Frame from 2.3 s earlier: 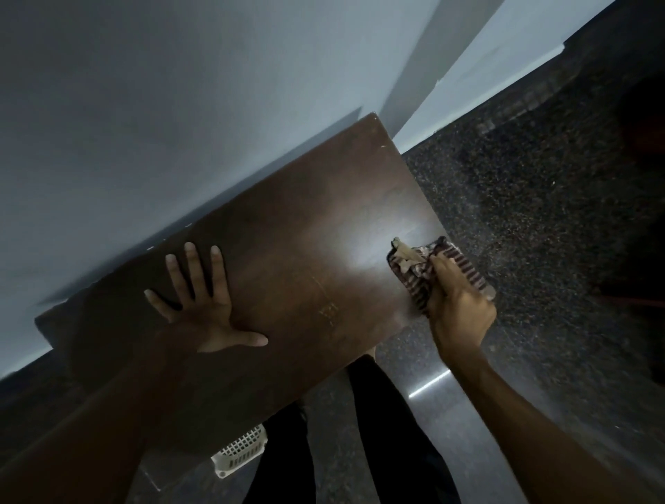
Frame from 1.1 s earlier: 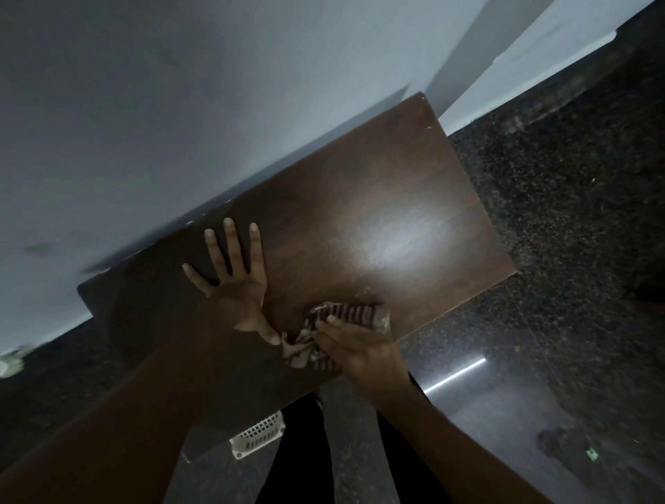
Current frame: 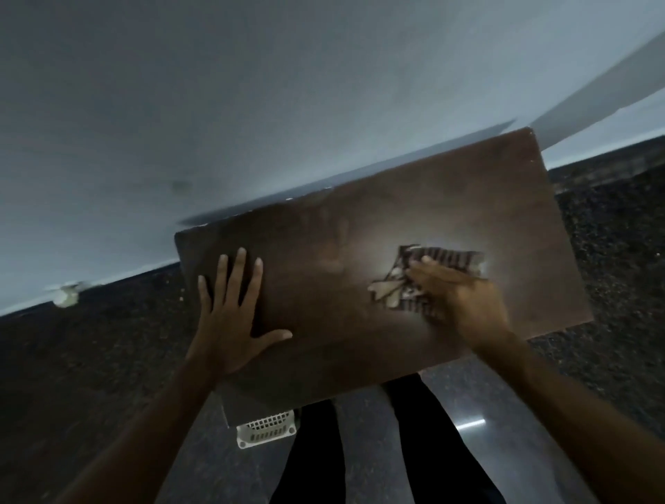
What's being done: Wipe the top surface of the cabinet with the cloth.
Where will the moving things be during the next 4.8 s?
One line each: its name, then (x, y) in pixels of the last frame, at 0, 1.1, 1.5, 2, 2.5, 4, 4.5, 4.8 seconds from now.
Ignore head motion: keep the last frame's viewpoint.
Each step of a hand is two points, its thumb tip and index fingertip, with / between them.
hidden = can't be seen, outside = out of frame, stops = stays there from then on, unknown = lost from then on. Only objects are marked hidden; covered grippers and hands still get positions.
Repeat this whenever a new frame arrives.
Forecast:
striped checked cloth: (421, 275) (234, 273) (375, 215) (254, 336) (420, 292) (472, 275) (493, 161) (346, 212)
left hand: (294, 330)/(259, 265) (177, 283)/(162, 242) (206, 273)/(212, 241) (228, 286)/(223, 249) (255, 301)/(231, 255) (325, 340)/(254, 259) stops
right hand: (431, 303)/(412, 269) (237, 290)/(229, 269) (392, 224)/(383, 211) (250, 362)/(244, 336) (415, 320)/(413, 294) (476, 295)/(471, 266) (504, 163)/(492, 154) (338, 224)/(326, 208)

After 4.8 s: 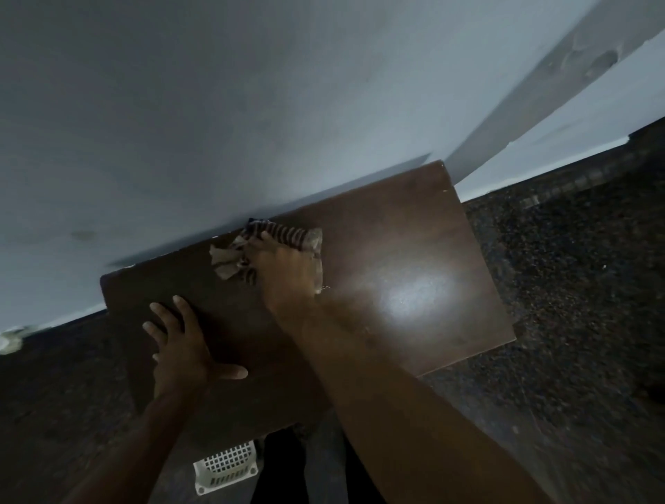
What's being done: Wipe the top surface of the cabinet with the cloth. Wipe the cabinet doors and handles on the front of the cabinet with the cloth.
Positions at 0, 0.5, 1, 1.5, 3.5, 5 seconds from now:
striped checked cloth: (267, 247) (414, 188) (469, 280) (464, 272) (251, 432) (332, 409)
left hand: (251, 378)/(179, 297) (252, 378)/(180, 298) (248, 379)/(180, 298) (248, 380)/(182, 298) (242, 369)/(195, 326) (285, 407)/(284, 384)
right hand: (258, 260)/(247, 244) (432, 185)/(425, 181) (495, 295)/(490, 283) (495, 283)/(484, 267) (272, 435)/(258, 423) (343, 413)/(342, 408)

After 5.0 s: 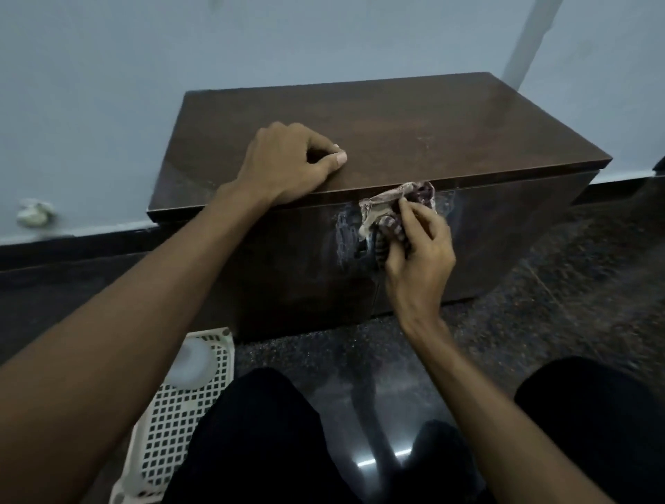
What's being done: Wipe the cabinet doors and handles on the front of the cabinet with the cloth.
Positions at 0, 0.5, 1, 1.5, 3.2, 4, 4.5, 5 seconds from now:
striped checked cloth: (391, 213) (350, 230) (369, 223) (329, 232) (343, 232) (338, 268) (310, 251) (341, 280)
left hand: (343, 150)/(342, 145) (350, 155)/(345, 147) (349, 154)/(344, 146) (347, 151)/(344, 145) (372, 194)/(354, 155) (364, 206)/(357, 155) stops
right hand: (402, 236)/(406, 198) (341, 236)/(324, 226) (361, 234)/(358, 213) (342, 233)/(347, 211) (335, 223)/(353, 209) (305, 273)/(318, 244) (278, 238)/(295, 220) (338, 271)/(355, 269)

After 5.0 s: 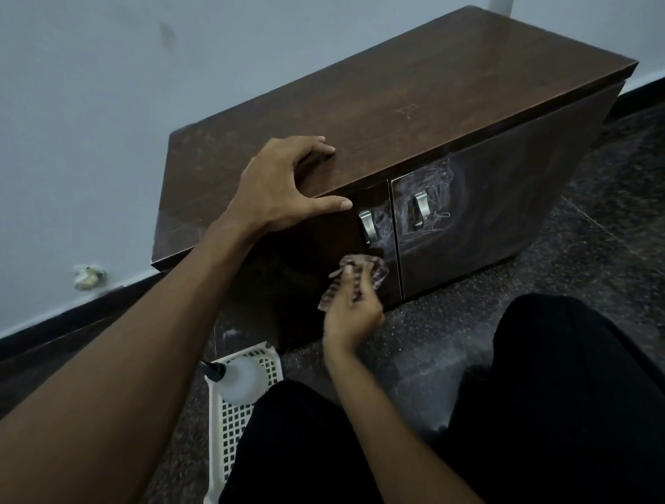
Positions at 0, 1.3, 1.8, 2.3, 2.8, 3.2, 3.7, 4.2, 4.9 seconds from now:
striped checked cloth: (355, 276) (377, 229) (386, 239) (386, 248) (379, 220) (386, 239) (385, 243) (401, 287) (390, 255)
right hand: (349, 269)/(367, 262) (387, 232)/(391, 212) (396, 240)/(389, 211) (398, 250)/(392, 233) (397, 230)/(393, 208) (397, 246)/(393, 215) (392, 246)/(392, 218) (407, 268)/(428, 251) (364, 253)/(360, 235)

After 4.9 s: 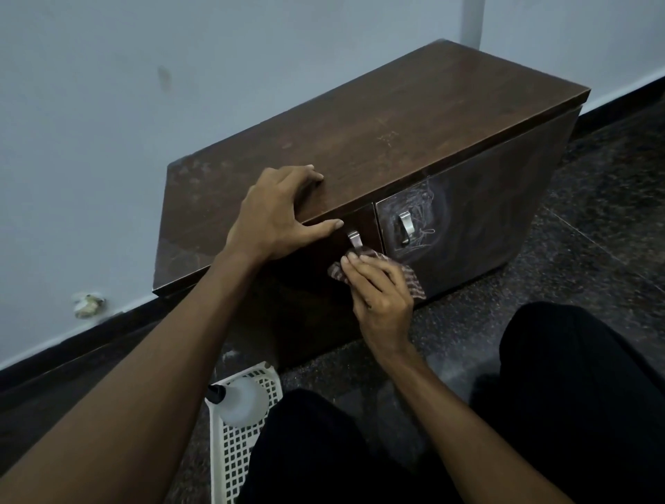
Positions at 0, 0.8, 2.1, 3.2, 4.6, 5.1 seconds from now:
striped checked cloth: (379, 272) (347, 244) (365, 269) (392, 272) (398, 192) (399, 208)
right hand: (355, 271)/(350, 255) (353, 249)/(354, 233) (366, 251)/(376, 246) (390, 265)/(414, 253) (408, 172)/(420, 155) (403, 220)/(408, 195)

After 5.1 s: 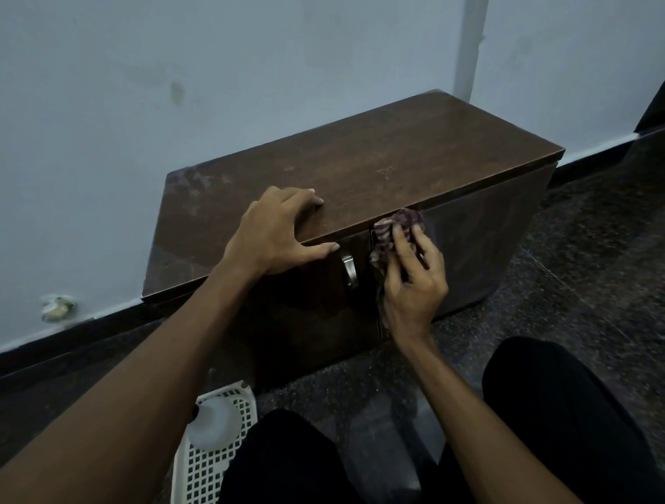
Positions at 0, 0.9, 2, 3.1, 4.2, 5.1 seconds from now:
striped checked cloth: (393, 237) (398, 323) (392, 312) (415, 293) (420, 245) (423, 259)
left hand: (337, 245)/(321, 202) (396, 326)/(391, 306) (387, 324)/(381, 303) (414, 295)/(425, 233) (378, 231)/(396, 194) (374, 233)/(392, 220)
right hand: (396, 248)/(402, 226) (404, 273)/(396, 264) (408, 300)/(395, 280) (405, 310)/(405, 279) (426, 266)/(427, 242) (421, 278)/(423, 253)

